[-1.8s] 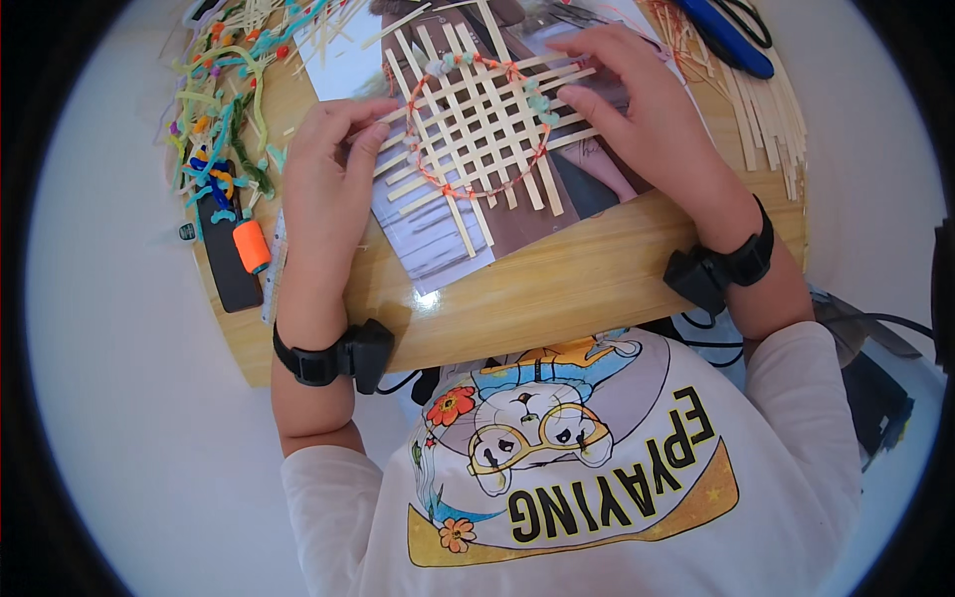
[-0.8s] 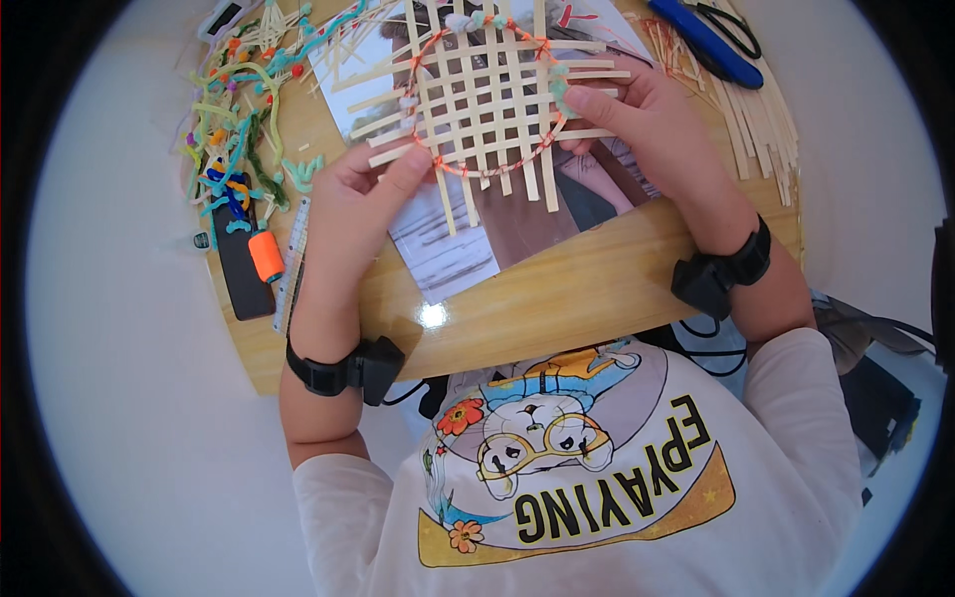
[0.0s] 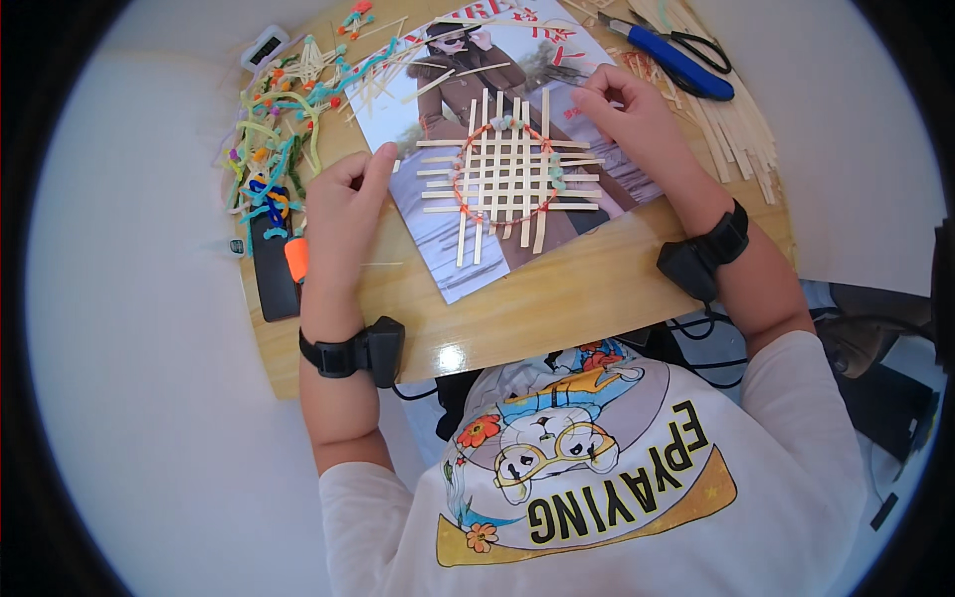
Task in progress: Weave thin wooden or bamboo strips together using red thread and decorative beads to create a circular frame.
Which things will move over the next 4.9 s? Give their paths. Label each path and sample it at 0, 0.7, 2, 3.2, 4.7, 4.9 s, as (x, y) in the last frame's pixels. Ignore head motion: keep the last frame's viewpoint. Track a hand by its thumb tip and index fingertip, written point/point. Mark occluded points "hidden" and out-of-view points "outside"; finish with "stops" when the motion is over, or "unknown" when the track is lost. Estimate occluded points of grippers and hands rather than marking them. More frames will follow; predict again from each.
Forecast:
orange thread spool: (297, 260) (297, 260) (297, 260) (423, 122) (440, 146) (411, 164)
left hand: (390, 149)/(371, 195) (380, 133)/(370, 163) (295, 272)/(285, 242) (350, 108)/(446, 106) (402, 138)/(447, 112) (375, 127)/(425, 107)
right hand: (577, 98)/(592, 109) (584, 87)/(625, 105) (604, 81)/(638, 101) (477, 147)/(469, 101) (495, 138)/(483, 143) (514, 107)/(501, 120)

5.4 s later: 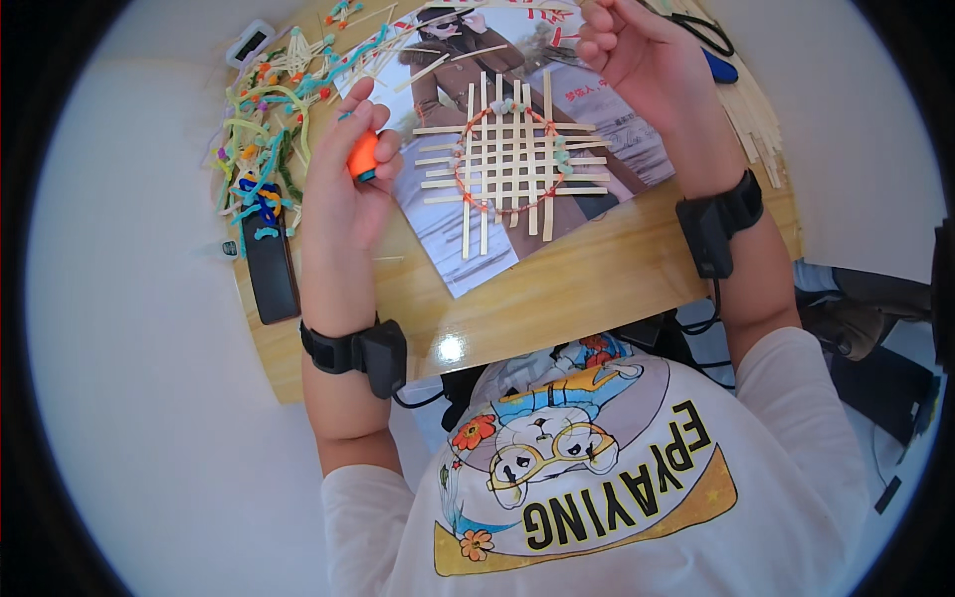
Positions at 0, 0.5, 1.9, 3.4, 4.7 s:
orange thread spool: (363, 154) (281, 152) (420, 162) (419, 172) (367, 145)
left hand: (360, 108)/(370, 83) (266, 116)/(278, 99) (484, 137)/(479, 122) (457, 119)/(466, 118) (370, 102)/(382, 78)
right hand: outside/(612, 6) outside (517, 102)/(490, 116) (501, 138)/(495, 145) outside/(602, 11)

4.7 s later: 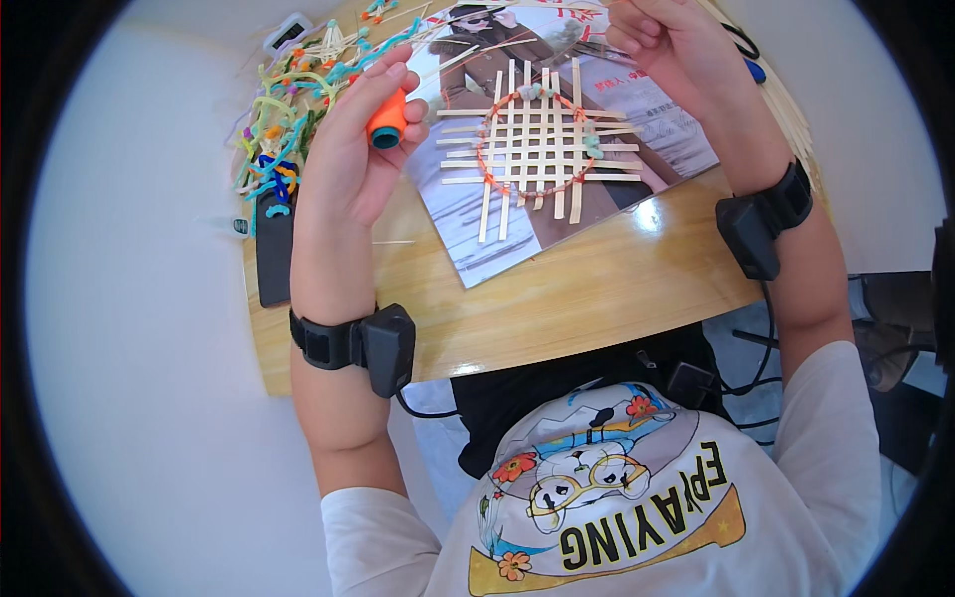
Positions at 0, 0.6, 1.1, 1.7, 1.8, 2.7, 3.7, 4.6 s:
orange thread spool: (386, 116) (327, 113) (345, 103) (318, 114) (327, 110) (436, 121) (323, 105) (278, 125)
left hand: (393, 68)/(409, 54) (293, 69)/(334, 59) (328, 64)/(351, 56) (301, 78)/(323, 63) (314, 80)/(333, 64) (470, 88)/(472, 65) (316, 71)/(342, 49) (268, 82)/(285, 58)
right hand: outside outside outside outside outside (527, 89)/(522, 107) outside outside/(766, 5)

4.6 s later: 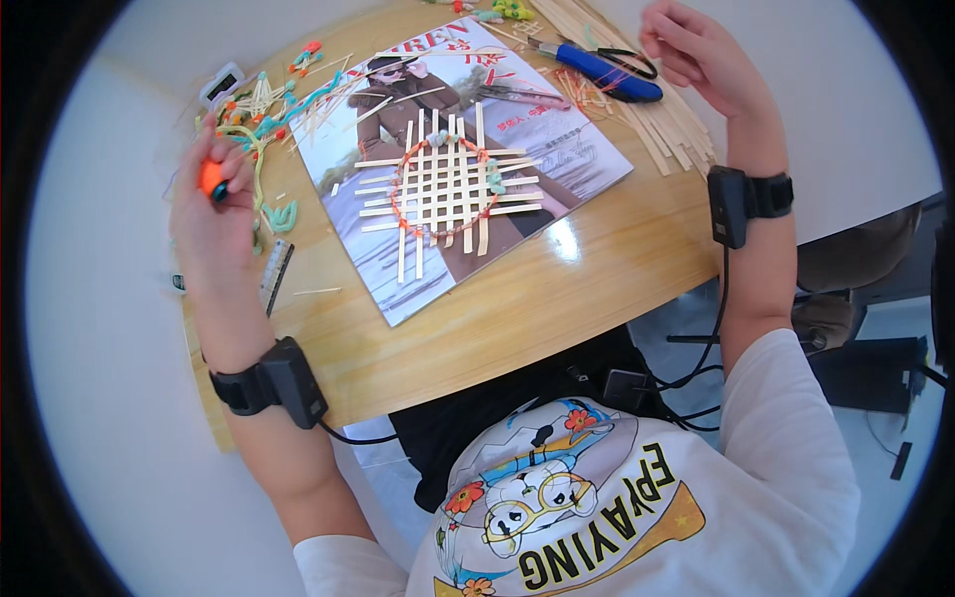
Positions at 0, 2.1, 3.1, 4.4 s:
woven bamboo lattice with beaded ring: (445, 188) (445, 188) (445, 188) (515, 174)
orange thread spool: (213, 179) (151, 244) (304, 174) (403, 196)
left hand: (206, 136)/(221, 112) (134, 215)/(138, 224) (346, 132)/(350, 112) (444, 194)/(421, 178)

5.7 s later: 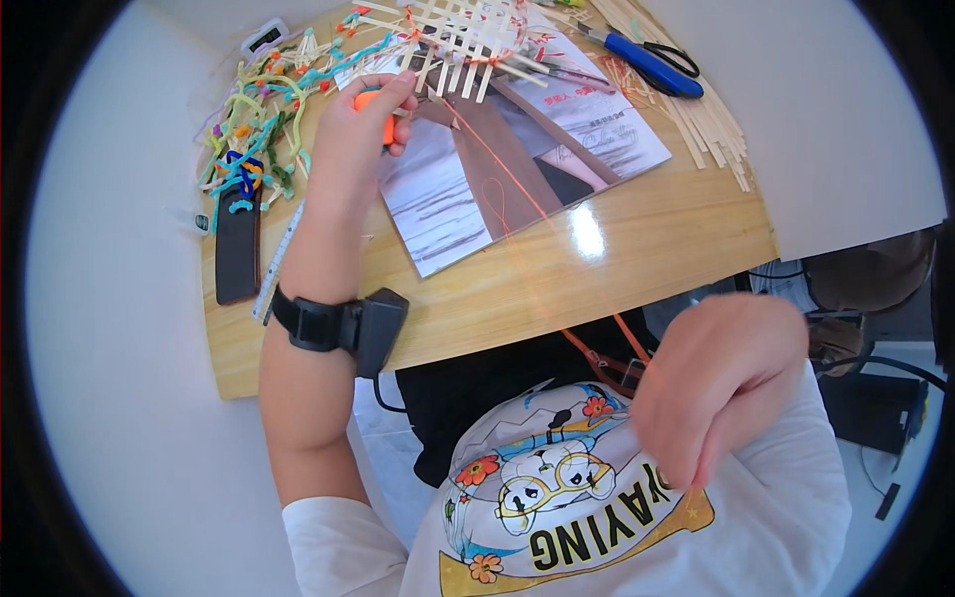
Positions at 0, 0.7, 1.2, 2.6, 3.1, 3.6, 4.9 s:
woven bamboo lattice with beaded ring: (466, 27) (453, 99) (453, 99) (479, 96) (472, 94) stops
orange thread spool: (376, 118) (225, 108) (367, 129) (387, 130) (402, 143) (401, 138) (236, 118)
left hand: (405, 69)/(401, 84) (264, 79)/(262, 86) (384, 48)/(425, 57) (446, 97)/(435, 112) (464, 128)/(452, 136) (458, 138)/(435, 147) (254, 33)/(274, 34)
right hand: (708, 482)/(671, 491) (842, 44)/(827, 38) (508, 123)/(491, 131) (526, 90)/(524, 100) (524, 101)/(522, 102) (546, 49)/(533, 51) unknown

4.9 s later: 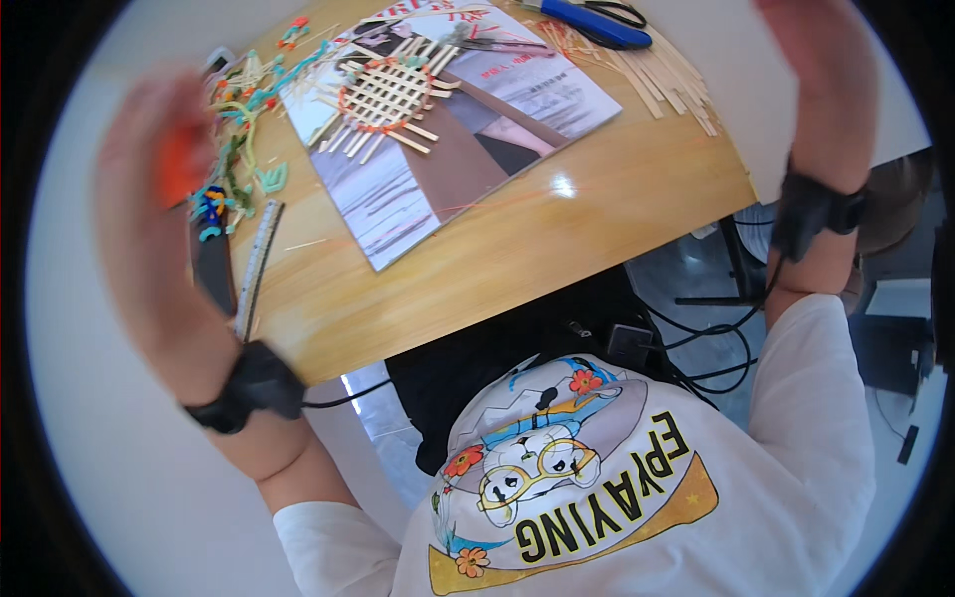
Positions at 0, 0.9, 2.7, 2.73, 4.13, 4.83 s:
orange thread spool: (179, 161) (369, 154) (345, 175) (344, 175) (353, 169) (228, 178)
small pink-handled thread snips: (507, 46) (507, 46) (507, 46) (507, 46) (437, 161) (456, 132)
left hand: (178, 86)/(199, 79) (402, 95)/(415, 116) (373, 172)/(367, 173) (373, 173)/(367, 174) (386, 169)/(371, 171) (262, 150)/(254, 157)

